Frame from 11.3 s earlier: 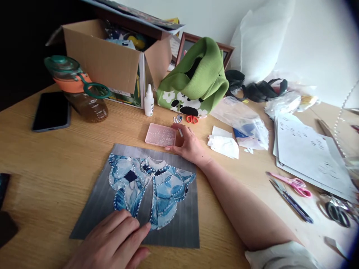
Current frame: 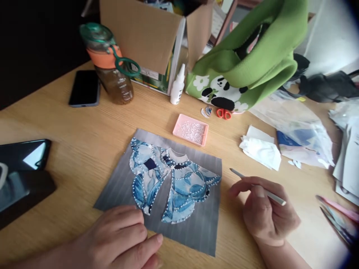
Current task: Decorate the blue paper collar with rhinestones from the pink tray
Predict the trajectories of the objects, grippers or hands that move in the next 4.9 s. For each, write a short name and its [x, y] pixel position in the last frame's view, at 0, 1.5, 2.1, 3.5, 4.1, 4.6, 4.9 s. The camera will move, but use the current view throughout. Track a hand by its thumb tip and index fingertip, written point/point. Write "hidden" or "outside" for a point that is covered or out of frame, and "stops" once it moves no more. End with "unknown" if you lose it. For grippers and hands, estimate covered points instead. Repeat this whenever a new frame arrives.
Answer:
white rhinestone picker pencil: [258, 187] [263, 191] [260, 192] [253, 190] [254, 192] [254, 193] [251, 191]
right hand: [255, 187]/[243, 180] [260, 192]/[243, 183] [257, 192]/[241, 183] [252, 190]/[235, 183] [250, 191]/[235, 185] [251, 194]/[234, 184] [247, 193]/[233, 183]

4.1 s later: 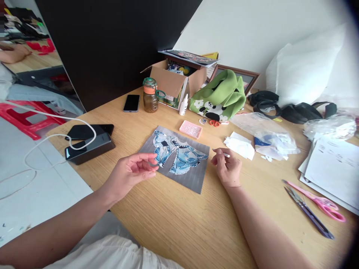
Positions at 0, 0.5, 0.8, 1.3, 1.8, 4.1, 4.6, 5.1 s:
white rhinestone picker pencil: [222, 153] [222, 154] [221, 154] [220, 155] [221, 154] [216, 130] [209, 130] [208, 130]
left hand: [156, 172]/[156, 157] [151, 161]/[148, 156] [149, 160]/[147, 155] [153, 172]/[153, 163] [189, 261]/[196, 251] unknown
right hand: [218, 151]/[214, 153] [218, 151]/[214, 153] [217, 151]/[213, 153] [217, 151]/[213, 154] [218, 151]/[214, 153] [217, 124]/[211, 132] [207, 127]/[205, 131] [205, 128]/[204, 131]

